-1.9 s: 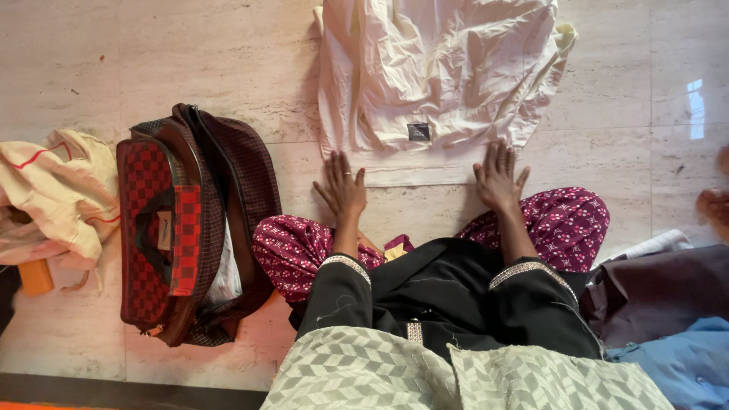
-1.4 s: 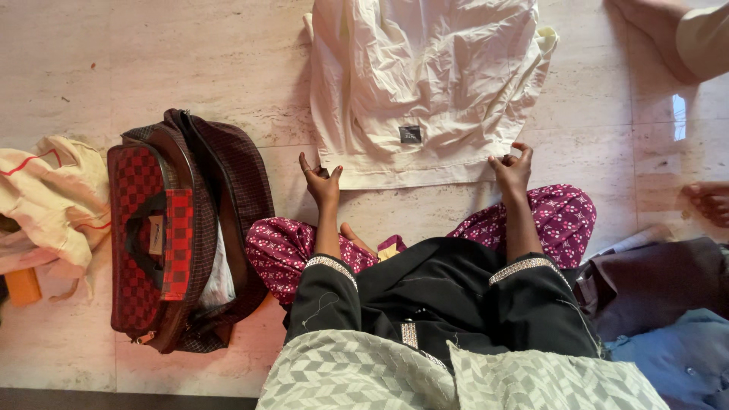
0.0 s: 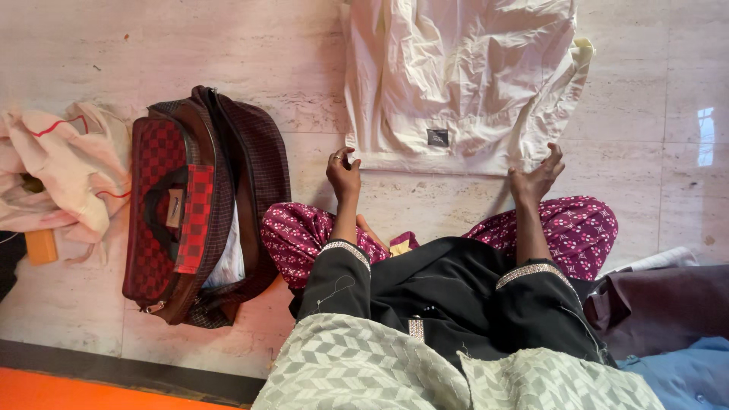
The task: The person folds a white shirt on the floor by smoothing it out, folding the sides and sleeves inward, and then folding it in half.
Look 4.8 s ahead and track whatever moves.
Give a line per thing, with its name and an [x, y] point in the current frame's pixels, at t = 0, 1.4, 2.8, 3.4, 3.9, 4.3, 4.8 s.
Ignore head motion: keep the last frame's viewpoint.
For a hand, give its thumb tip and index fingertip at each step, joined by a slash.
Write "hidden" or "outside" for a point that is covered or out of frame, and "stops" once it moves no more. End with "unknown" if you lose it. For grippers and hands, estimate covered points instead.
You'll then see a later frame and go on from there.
white shirt: [459, 77] [466, 53] [460, 44] [453, 43] [455, 31] stops
left hand: [360, 161]/[352, 151] [419, 173]/[413, 149] [364, 138]/[357, 136] [433, 148]/[435, 143] [429, 150]/[433, 146] [429, 160]/[434, 151] [435, 155]/[436, 152]
right hand: [515, 172]/[549, 146] [458, 171]/[474, 140] [517, 134]/[520, 125] [450, 158]/[442, 152] [443, 159]/[435, 152] [445, 160]/[437, 154] [442, 155]/[441, 147]

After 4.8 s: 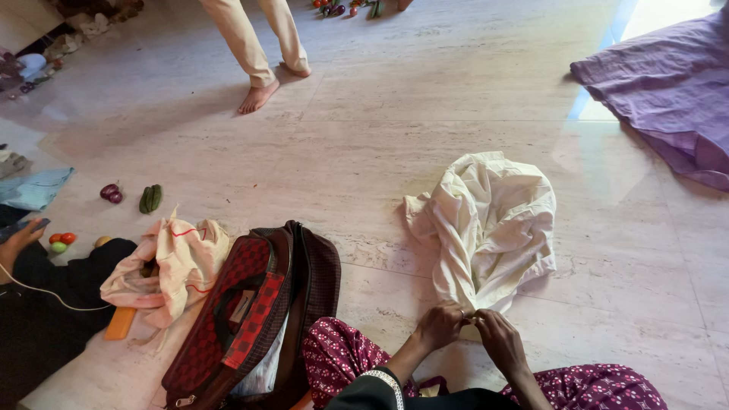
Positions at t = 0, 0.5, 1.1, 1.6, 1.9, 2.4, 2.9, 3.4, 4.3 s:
white shirt: [489, 229] [486, 232] [483, 230] [483, 228] [486, 230] [488, 226] [495, 242] stops
left hand: [470, 318]/[471, 316] [462, 317]/[469, 317] [466, 321]/[469, 307] [459, 317]/[469, 308] [464, 332]/[474, 309] [466, 320]/[478, 307] [459, 344]/[466, 318] [469, 331]/[457, 315] [471, 304]/[464, 308]
right hand: [477, 322]/[476, 314] [471, 324]/[472, 316] [472, 321]/[473, 312] [474, 323]/[468, 312] [475, 322]/[473, 313] [486, 322]/[483, 314] [471, 347]/[485, 327] [503, 326]/[500, 306] [496, 316]/[504, 312]

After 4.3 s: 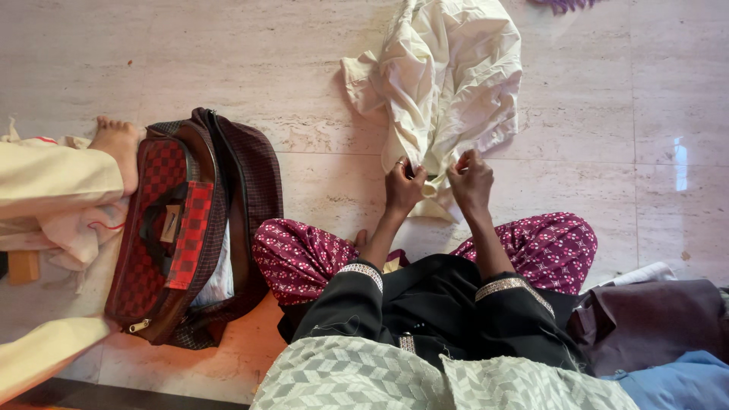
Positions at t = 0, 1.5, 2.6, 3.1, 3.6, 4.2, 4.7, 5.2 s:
left hand: [422, 167]/[416, 171] [430, 172]/[426, 172] [424, 158]/[422, 158] [415, 161]/[415, 150] [415, 156]/[414, 153] [441, 152]/[439, 153] [438, 136]/[432, 131] [434, 149]/[437, 144]
right hand: [447, 171]/[456, 166] [432, 177]/[438, 167] [433, 190]/[430, 185] [430, 194]/[432, 189] [460, 159]/[458, 160] [448, 145]/[446, 139] [448, 134]/[448, 126] [448, 141]/[451, 137]

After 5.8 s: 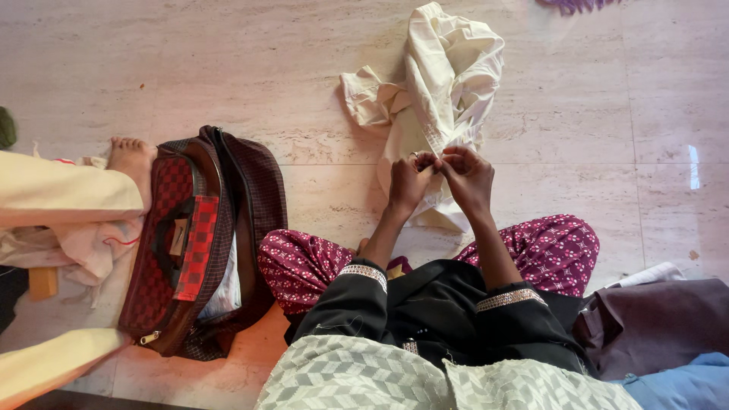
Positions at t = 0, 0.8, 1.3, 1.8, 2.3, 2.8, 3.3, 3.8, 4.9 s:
white shirt: [440, 109] [437, 112] [438, 115] [435, 120] [436, 120] [434, 123] [435, 121] [434, 125] [434, 130]
left hand: [435, 165]/[437, 163] [429, 169]/[434, 173] [421, 143]/[421, 139] [439, 159]/[438, 152] [415, 152]/[406, 158] [428, 148]/[427, 146] [427, 156]/[433, 151] [433, 158]/[434, 157] [412, 147]/[410, 140]
right hand: [438, 163]/[444, 153] [441, 171]/[446, 166] [457, 167]/[451, 170] [447, 160]/[442, 153] [467, 170]/[467, 176] [436, 151]/[441, 150] [440, 152]/[442, 153] [443, 159]/[442, 153] [434, 180]/[430, 174]

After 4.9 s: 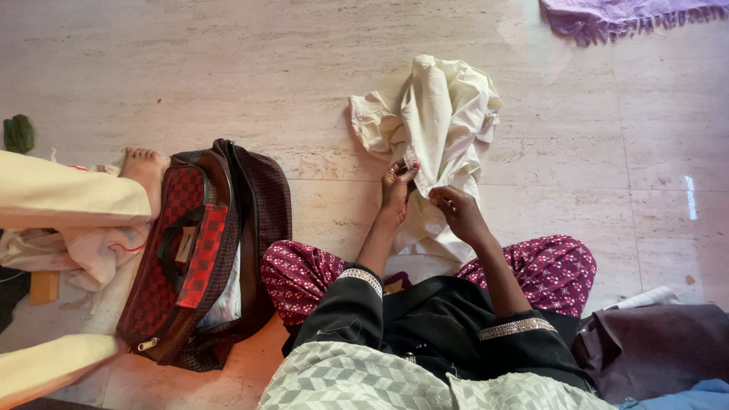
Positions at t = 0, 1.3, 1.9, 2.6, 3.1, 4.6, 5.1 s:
left hand: [416, 164]/[414, 158] [432, 181]/[432, 172] [437, 170]/[430, 160] [434, 177]/[437, 166] [438, 177]/[438, 169] [401, 172]/[405, 165] [410, 174]/[407, 164]
right hand: [436, 197]/[432, 191] [451, 180]/[445, 177] [442, 166]/[447, 164] [446, 170]/[444, 169] [444, 175]/[441, 170] [428, 209]/[426, 202] [457, 186]/[457, 183]

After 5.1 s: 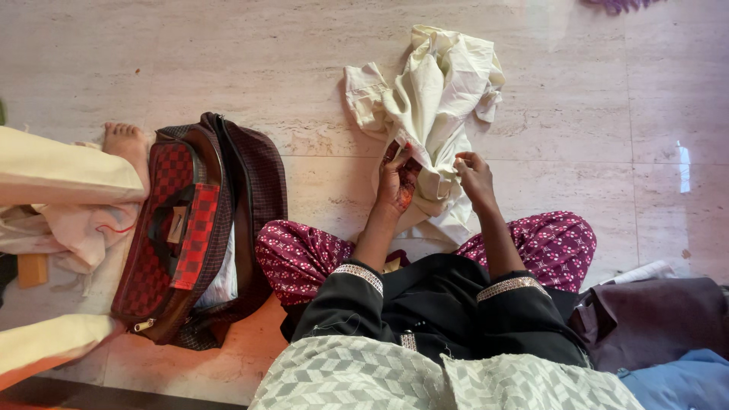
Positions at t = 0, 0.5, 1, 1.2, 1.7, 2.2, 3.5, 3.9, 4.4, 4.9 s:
left hand: [409, 149]/[406, 137] [417, 155]/[412, 147] [420, 157]/[418, 149] [422, 159]/[422, 152] [431, 165]/[429, 159] [428, 152]/[420, 150] [425, 153]/[424, 146] [427, 158]/[430, 142] [439, 178]/[411, 139] [434, 181]/[408, 149]
right hand: [458, 161]/[458, 157] [493, 107]/[517, 98] [451, 133]/[453, 129] [442, 143]/[440, 138] [428, 143]/[431, 138] [436, 147]/[432, 143] [432, 159]/[431, 145] [440, 157]/[441, 151] [453, 157]/[452, 143] [463, 171]/[457, 142]

